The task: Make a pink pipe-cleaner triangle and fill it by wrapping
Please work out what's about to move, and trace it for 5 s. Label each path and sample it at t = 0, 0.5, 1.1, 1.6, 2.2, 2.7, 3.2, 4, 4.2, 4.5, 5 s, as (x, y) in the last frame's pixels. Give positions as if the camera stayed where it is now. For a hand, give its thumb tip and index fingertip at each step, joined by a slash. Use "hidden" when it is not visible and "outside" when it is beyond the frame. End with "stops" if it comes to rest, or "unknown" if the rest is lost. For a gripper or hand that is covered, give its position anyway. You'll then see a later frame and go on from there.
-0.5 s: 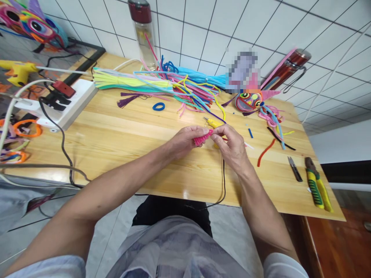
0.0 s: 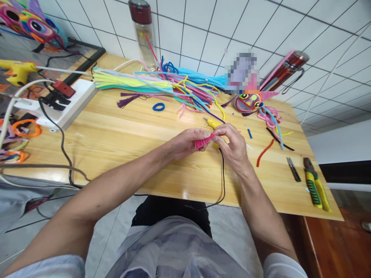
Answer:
pink pipe-cleaner triangle: (203, 141) (204, 135) (201, 134) (200, 132) (203, 136) (203, 139) stops
left hand: (214, 134)/(207, 141) (207, 122)/(207, 130) (207, 134)/(208, 133) (209, 132)/(208, 131) (214, 133)/(210, 134) stops

